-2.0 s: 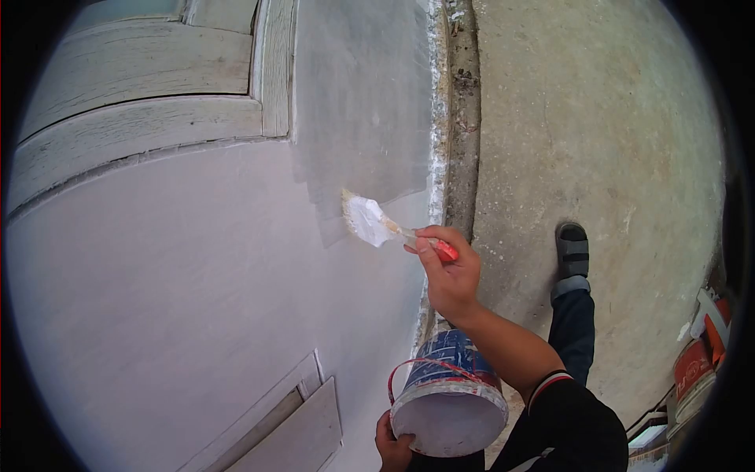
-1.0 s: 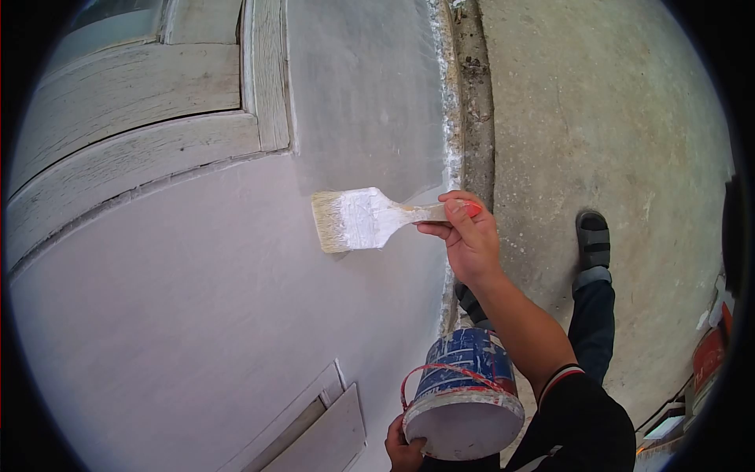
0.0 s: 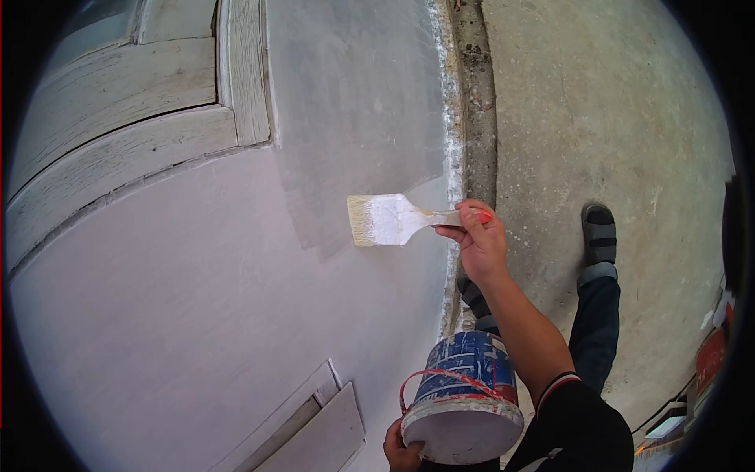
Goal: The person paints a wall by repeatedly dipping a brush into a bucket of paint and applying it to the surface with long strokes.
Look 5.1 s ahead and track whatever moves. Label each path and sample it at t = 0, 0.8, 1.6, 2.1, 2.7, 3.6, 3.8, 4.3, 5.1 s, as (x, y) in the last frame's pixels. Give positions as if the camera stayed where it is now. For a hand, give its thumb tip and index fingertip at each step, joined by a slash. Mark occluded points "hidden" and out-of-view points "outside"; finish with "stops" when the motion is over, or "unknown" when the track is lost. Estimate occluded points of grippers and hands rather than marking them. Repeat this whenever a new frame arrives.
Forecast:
paintbrush with red-tipped handle: (406, 219) (452, 188) (461, 187) (455, 201) (462, 180) (461, 206) (470, 175) (463, 214) (453, 207)
blue paint bucket with red handle: (462, 398) (465, 389) (470, 378) (470, 377) (477, 369) hidden hidden hidden (481, 376)
left hand: (422, 440)/(403, 417) (428, 430)/(405, 412) (434, 422)/(405, 405) (432, 418)/(402, 405) (440, 411)/(411, 399) unknown
right hand: (466, 210)/(458, 205) (476, 190)/(475, 187) (490, 188)/(485, 187) (484, 200)/(480, 197) (474, 190)/(474, 187) (476, 215)/(476, 209) (482, 188)/(483, 182) (481, 218)/(480, 213) (471, 212)/(468, 208)

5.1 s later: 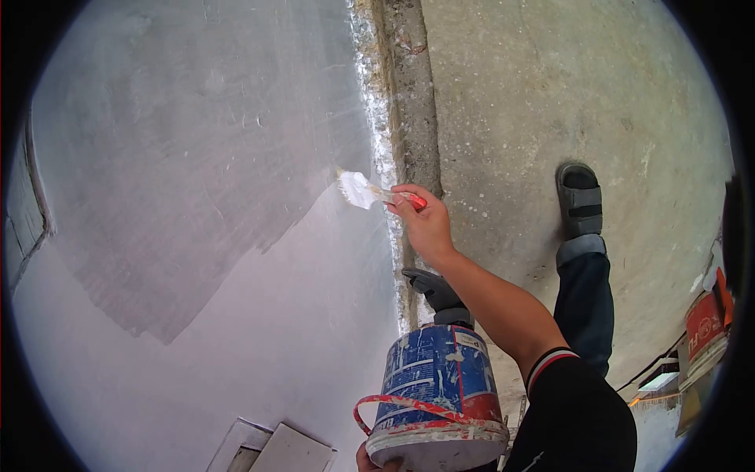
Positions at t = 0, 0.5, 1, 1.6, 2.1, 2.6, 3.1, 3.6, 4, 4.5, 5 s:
paintbrush with red-tipped handle: (369, 192) (265, 306) (241, 333) (209, 347) (335, 225) (383, 185) (349, 385) hidden hidden hidden hidden
blue paint bucket with red handle: (438, 398) (426, 433) (419, 441) (417, 439) (427, 419) (433, 411) outside hidden hidden hidden hidden
left hand: (401, 457)/(369, 437) outside/(363, 458) outside/(357, 464) outside/(354, 462) outside/(361, 452) (396, 467)/(368, 448) outside unknown
right hand: (397, 197)/(393, 191) (334, 315)/(321, 297) (329, 336)/(313, 317) (296, 344)/(279, 323) (391, 208)/(384, 205) (403, 192)/(404, 188) (437, 396)/(429, 371) unknown

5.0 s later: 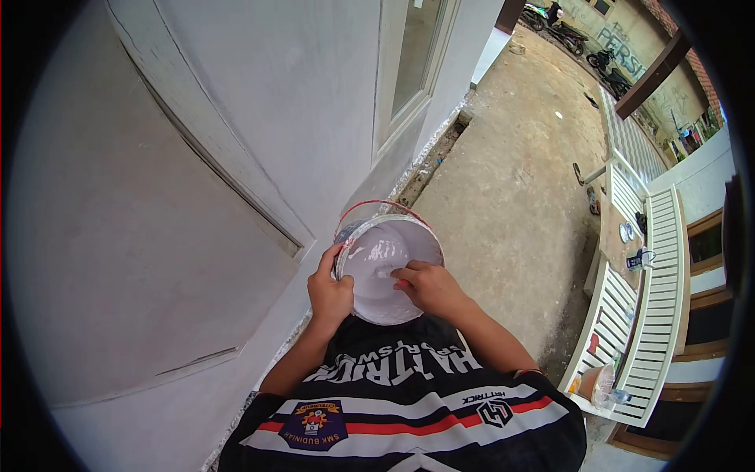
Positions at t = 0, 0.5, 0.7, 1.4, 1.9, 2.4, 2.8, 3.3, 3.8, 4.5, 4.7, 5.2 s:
paintbrush with red-tipped handle: (388, 273) (431, 268) (467, 260) (541, 179) (531, 131) (396, 264) (395, 266) (401, 263) (422, 253) (368, 242) (357, 232) (352, 234)
blue paint bucket with red handle: (388, 269) (399, 276) (407, 278) (404, 281) (383, 281) (381, 277) (382, 279) (380, 276) (378, 277) (331, 318) (324, 322) (321, 324)
left hand: (345, 279)/(341, 246) (359, 293)/(349, 266) (374, 301)/(359, 278) (372, 307)/(353, 283) (348, 306)/(332, 281) (343, 304)/(327, 276) (345, 306)/(329, 277) (344, 302)/(326, 274) (345, 306)/(326, 280) (312, 326)/(299, 311) (307, 329)/(294, 315) (303, 326)/(288, 319)
right hand: (400, 286)/(396, 276) (451, 270)/(449, 261) (499, 255)/(493, 243) (659, 181)/(632, 148) (663, 154)/(635, 113) (420, 270)/(419, 260) (418, 269)/(417, 260) (422, 265)/(420, 255) (461, 235)/(454, 231) (392, 251)/(386, 249) (379, 243)/(374, 241) (372, 244)/(369, 241)

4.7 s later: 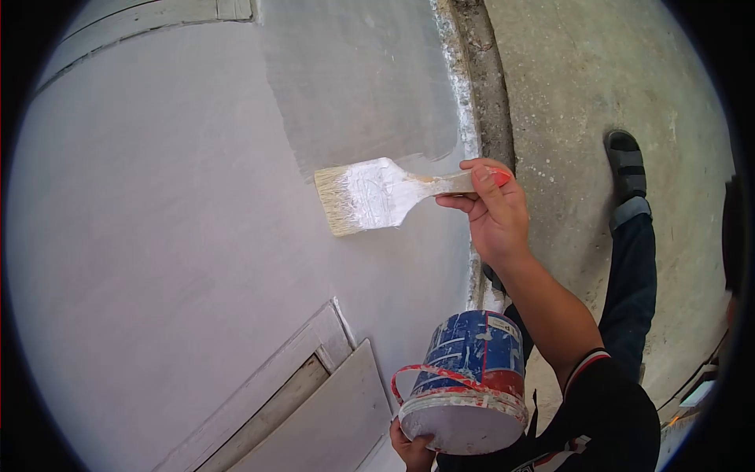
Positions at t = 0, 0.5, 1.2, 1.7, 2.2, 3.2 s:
paintbrush with red-tipped handle: (396, 191) (393, 201) (472, 158) (437, 180) (466, 157) (467, 138)
blue paint bucket with red handle: (467, 382) (468, 374) (477, 364) (480, 359) (478, 353) (477, 349)
left hand: (429, 436)/(405, 410) (427, 422)/(408, 400) (437, 413)/(414, 391) (436, 394)/(410, 380) (432, 384)/(409, 372) (426, 375)/(406, 364)
right hand: (487, 168)/(466, 166) (470, 181)/(453, 175) (501, 157)/(498, 156) (481, 169)/(473, 168) (483, 164)/(484, 162) (484, 138)/(484, 136)

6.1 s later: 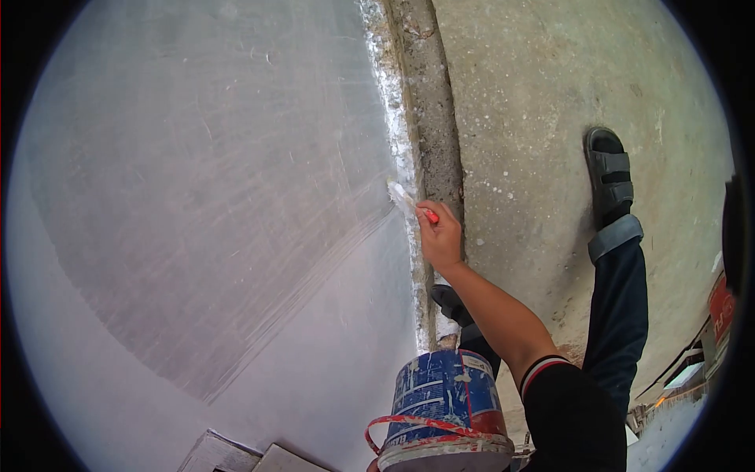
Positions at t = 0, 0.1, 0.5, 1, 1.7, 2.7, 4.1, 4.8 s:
paintbrush with red-tipped handle: (406, 202) (414, 205) (416, 211) (376, 267) (411, 230) hidden hidden hidden
blue paint bucket with red handle: hidden hidden hidden (453, 425) (459, 420) outside hidden hidden
right hand: (426, 208)/(425, 205) (435, 211)/(434, 208) (438, 217)/(437, 213) (421, 275)/(415, 268) (454, 222)/(446, 221) unknown

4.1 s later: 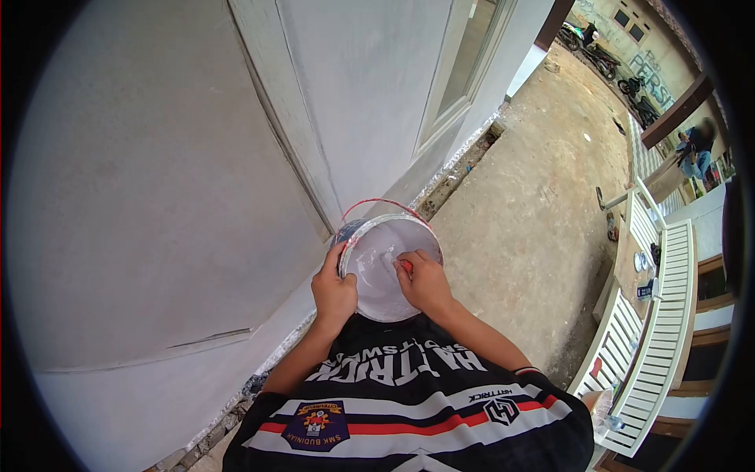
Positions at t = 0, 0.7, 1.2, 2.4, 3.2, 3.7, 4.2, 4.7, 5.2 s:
paintbrush with red-tipped handle: (394, 262) (468, 247) (439, 263) (430, 262) (407, 290) (409, 273) (360, 250) stops
blue paint bucket with red handle: (387, 267) (400, 275) (403, 274) (398, 267) (379, 288) (357, 308) (331, 333) stops
left hand: (349, 273)/(343, 241) (357, 278)/(354, 249) (359, 278)/(357, 251) (357, 272)/(354, 246) (342, 288)/(341, 265) (334, 314)/(327, 298) (311, 340)/(301, 324) (311, 334)/(303, 319) (308, 332)/(303, 317)
right hand: (398, 266)/(401, 261) (548, 257)/(536, 241) (490, 271)/(482, 264) (456, 272)/(454, 268) (435, 298)/(431, 299) (433, 281)/(427, 279) (380, 260)/(376, 259) stops

